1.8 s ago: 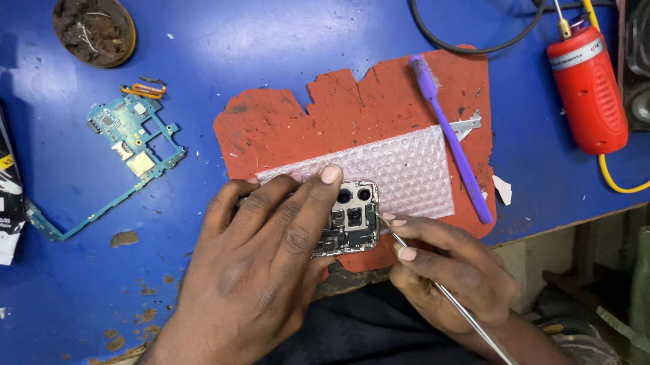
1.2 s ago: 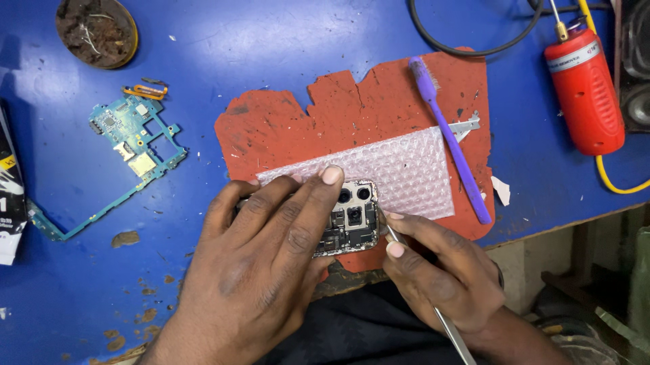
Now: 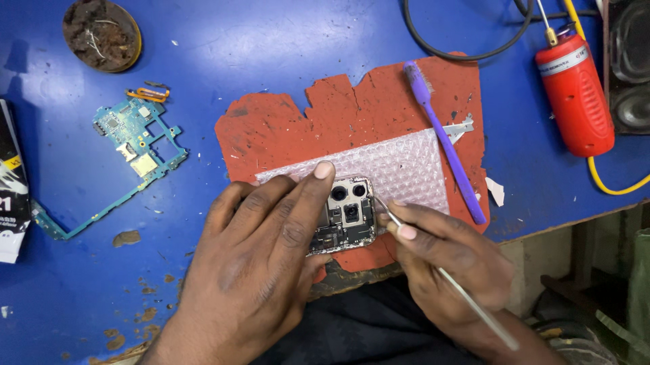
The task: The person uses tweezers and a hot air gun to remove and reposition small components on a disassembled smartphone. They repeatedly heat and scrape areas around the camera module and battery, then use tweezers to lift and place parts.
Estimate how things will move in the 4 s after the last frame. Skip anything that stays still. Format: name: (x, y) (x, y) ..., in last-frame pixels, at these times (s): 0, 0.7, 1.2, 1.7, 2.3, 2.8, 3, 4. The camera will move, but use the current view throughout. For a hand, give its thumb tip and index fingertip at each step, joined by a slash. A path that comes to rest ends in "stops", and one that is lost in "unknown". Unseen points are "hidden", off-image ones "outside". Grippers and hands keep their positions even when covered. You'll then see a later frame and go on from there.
disassembled smartphone: (307, 219) (306, 220) (306, 219) (306, 220) (299, 230) (301, 232) (305, 229) (320, 273)
metal tweezers: (447, 276) (481, 243) (488, 234) (523, 256) (381, 217) (484, 204) (536, 196) (636, 231)
left hand: (319, 263)/(317, 168) (315, 265)/(317, 167) (318, 264)/(318, 167) (316, 267)/(316, 171) (313, 272)/(293, 183) (314, 273)/(288, 182) (322, 275)/(288, 182) (327, 293)/(272, 262)
right hand: (393, 230)/(403, 229) (409, 228)/(425, 219) (416, 231)/(429, 222) (447, 222)/(443, 213) (376, 210)/(387, 203) (458, 202)/(458, 211) (494, 201)/(483, 205) (568, 211)/(541, 197)

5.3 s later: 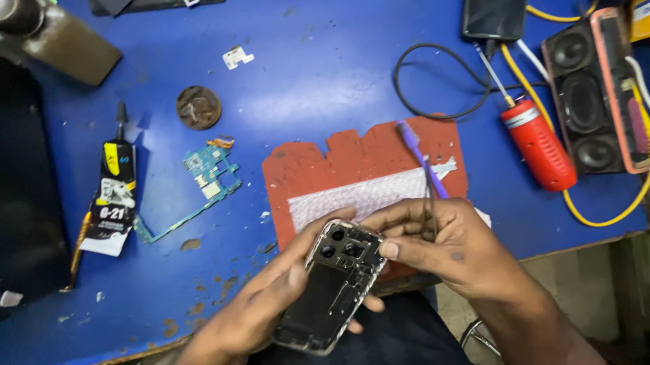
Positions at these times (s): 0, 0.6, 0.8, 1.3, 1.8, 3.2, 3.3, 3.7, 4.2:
disassembled smartphone: (330, 287) (320, 281) (316, 280) (316, 278) (321, 272) (333, 242) (325, 244) (301, 221) (306, 217)
metal tweezers: (429, 208) (370, 245) (361, 251) (363, 246) (397, 221) (456, 220) (469, 199) (506, 177) (405, 333)
left hand: (298, 268)/(339, 212) (302, 259)/(344, 214) (306, 260)/(346, 215) (302, 256)/(347, 220) (296, 248)/(349, 214) (358, 277)/(344, 183) (376, 276)/(341, 175) (370, 240)/(349, 183) (359, 237)/(331, 176)
right hand: (389, 242)/(371, 226) (353, 235)/(358, 219) (347, 234)/(355, 218) (347, 234)/(353, 218) (370, 218)/(365, 209) (389, 206)/(398, 195) (403, 197)/(409, 184) (436, 180)/(442, 170) (396, 267)/(387, 242)

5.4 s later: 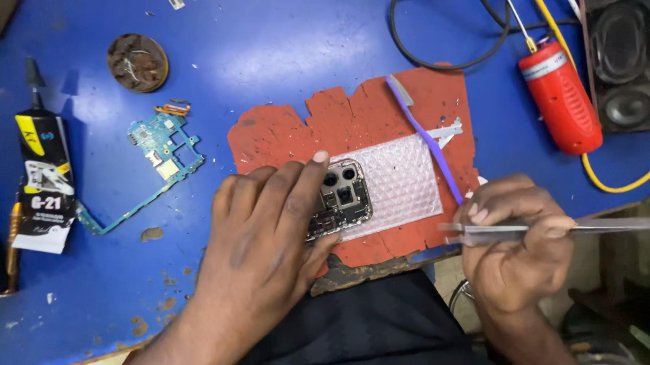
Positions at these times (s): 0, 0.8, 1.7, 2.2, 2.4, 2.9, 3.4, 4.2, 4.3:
disassembled smartphone: (305, 205) (268, 228) (268, 228) (268, 228) (268, 228) (232, 185) (235, 170) (240, 172) (241, 173)
metal tweezers: (548, 229) (440, 358) (438, 140) stops
red electric tool with metal rod tip: (560, 97) (560, 97) (553, 59) (613, 166) (517, 250) (469, 233) (472, 232) (469, 226) (469, 227)
left hand: (332, 241)/(319, 157) (331, 350)/(320, 336) (284, 251)/(281, 217) (276, 258)/(263, 224) (299, 260)/(275, 204) (318, 236)/(308, 167) stops
right hand: (573, 225)/(491, 224) (372, 354)/(376, 350) (543, 73)/(578, 34) (572, 177)/(636, 135) (483, 259)/(515, 218) (448, 241)/(467, 209) (454, 235)/(468, 209) stops

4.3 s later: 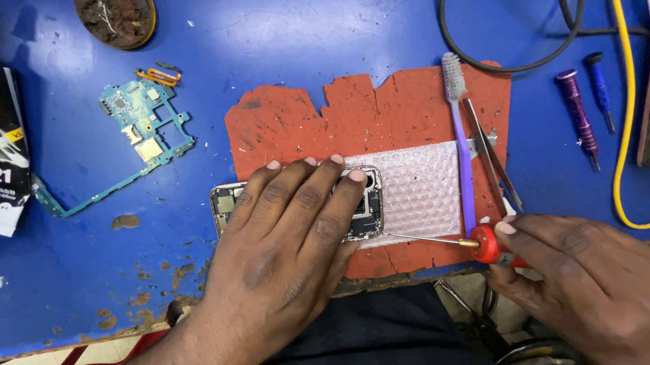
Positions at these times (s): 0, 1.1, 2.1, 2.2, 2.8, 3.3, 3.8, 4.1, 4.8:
red electric tool with metal rod tip: (505, 248) (497, 246) (488, 249) (489, 249) (491, 249) (487, 249) stops
right hand: (487, 252)/(510, 231) (483, 255)/(500, 228) (483, 254)/(492, 227) (481, 253)/(493, 225) (480, 252)/(497, 224) (479, 251)/(494, 227) (481, 252)/(490, 225) (479, 252)/(489, 225) (479, 253)/(486, 229)

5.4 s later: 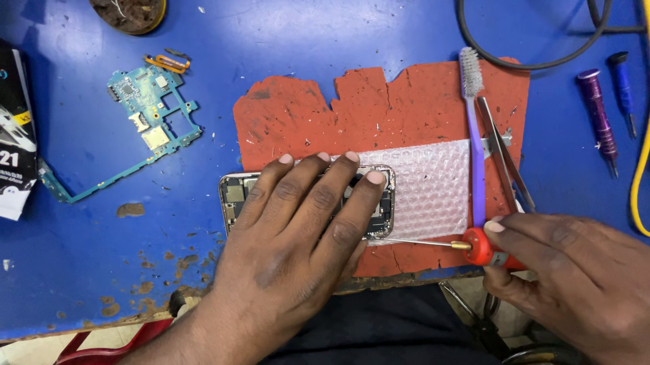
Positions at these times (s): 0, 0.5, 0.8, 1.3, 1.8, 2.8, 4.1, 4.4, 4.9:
left hand: (359, 242)/(371, 173) (362, 243)/(375, 173) (363, 244)/(377, 174) (360, 241)/(375, 177) (358, 237)/(378, 180) (355, 234)/(379, 180) (368, 231)/(385, 184) (366, 231)/(387, 184) (366, 232)/(389, 187)
right hand: (487, 249)/(502, 227) (482, 256)/(494, 227) (481, 258)/(492, 227) (484, 249)/(502, 225) (482, 252)/(502, 227) (483, 257)/(499, 227) (478, 262)/(490, 228) stops

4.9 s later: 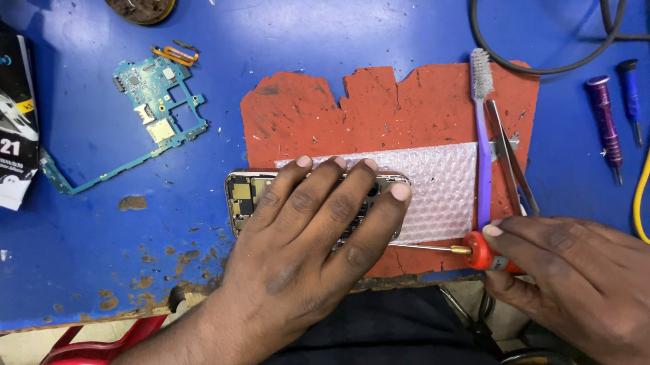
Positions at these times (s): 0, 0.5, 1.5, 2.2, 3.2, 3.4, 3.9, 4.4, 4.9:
disassembled smartphone: (318, 208) (318, 207) (322, 207) (318, 205) (319, 204) (319, 204) (321, 207) (332, 234) (332, 234)
red electric tool with metal rod tip: (497, 254) (493, 252) (522, 259) (505, 254) (513, 251) (508, 252) (520, 254) (490, 343) outside
left hand: (376, 232)/(403, 187) (379, 234)/(405, 190) (373, 238)/(407, 192) (363, 231)/(401, 179) (367, 233)/(402, 182) (365, 233)/(400, 181) (363, 233)/(401, 175) (343, 353)/(347, 360) (230, 347)/(193, 364)
right hand: (484, 270)/(496, 232) (481, 264)/(495, 230) (496, 258)/(518, 231) (487, 254)/(509, 232) (501, 248)/(517, 225) (493, 256)/(512, 229) (491, 250)/(531, 226) (478, 341)/(487, 318) (617, 246)/outside

